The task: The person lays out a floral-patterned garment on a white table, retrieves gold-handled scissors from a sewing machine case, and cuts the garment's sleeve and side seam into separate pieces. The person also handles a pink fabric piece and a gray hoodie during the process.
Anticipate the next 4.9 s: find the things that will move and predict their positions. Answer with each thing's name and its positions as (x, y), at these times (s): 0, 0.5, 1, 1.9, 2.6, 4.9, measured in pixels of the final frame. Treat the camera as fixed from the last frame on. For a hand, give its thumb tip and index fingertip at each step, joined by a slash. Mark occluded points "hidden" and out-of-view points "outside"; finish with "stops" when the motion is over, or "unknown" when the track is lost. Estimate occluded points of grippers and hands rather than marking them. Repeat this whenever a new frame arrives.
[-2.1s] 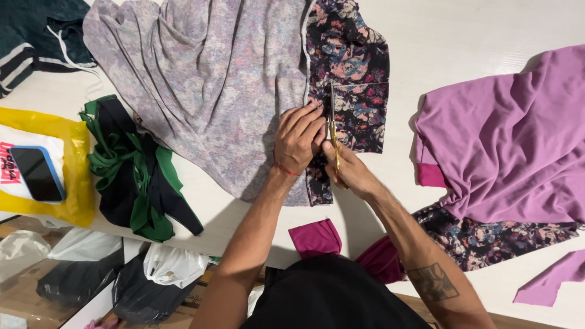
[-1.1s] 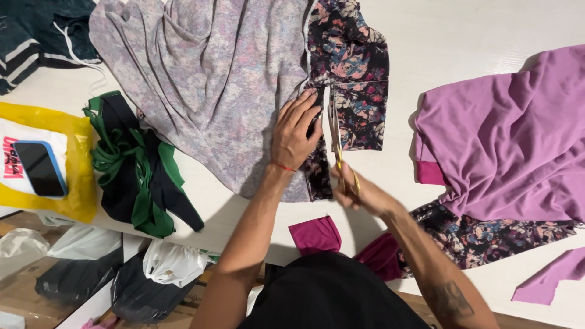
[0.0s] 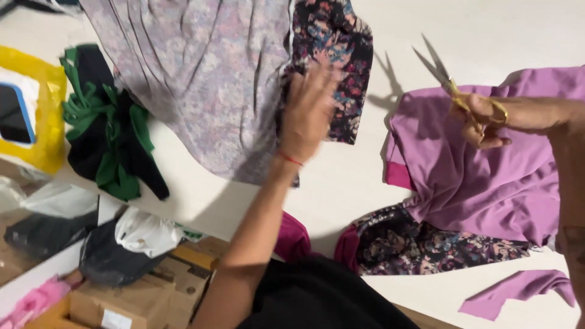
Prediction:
gold-handled scissors: (452, 89) (429, 92) (413, 80) (411, 78) (412, 77) (389, 75)
left hand: (324, 97)/(335, 66) (371, 118)/(370, 88) (381, 115)/(365, 79) (379, 115)/(363, 80) (378, 117)/(363, 82) (374, 127)/(360, 91)
right hand: (478, 103)/(486, 145) (449, 104)/(431, 125) (462, 83)/(445, 107) (443, 90)/(427, 97) (438, 92)/(439, 101) (415, 91)/(420, 98)

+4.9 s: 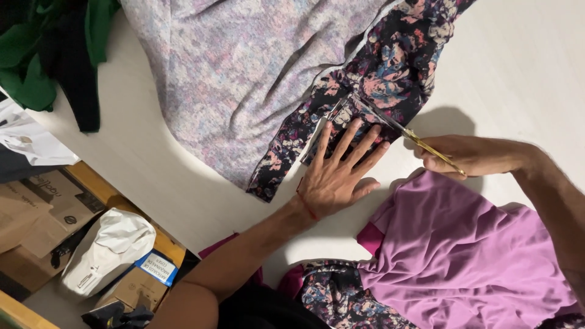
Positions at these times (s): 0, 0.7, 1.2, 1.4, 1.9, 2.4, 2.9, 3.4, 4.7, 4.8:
gold-handled scissors: (411, 135) (402, 130) (392, 122) (393, 123) (388, 119) (420, 153) outside outside outside outside
small floral fabric piece: (351, 135) (351, 135) (351, 135) (351, 135) (349, 138) (340, 161) (328, 173) (331, 164) outside outside
left hand: (382, 188)/(388, 143) (380, 189)/(387, 144) (382, 187)/(387, 145) (381, 189)/(387, 146) (381, 190)/(387, 148) (360, 218)/(370, 175) (330, 158)/(338, 130) (345, 171)/(341, 162) outside outside
right hand: (427, 167)/(425, 173) (420, 161)/(422, 166) (413, 152)/(422, 159) (411, 152)/(422, 158) (406, 149)/(416, 155) (435, 192)/(418, 182) outside outside outside outside

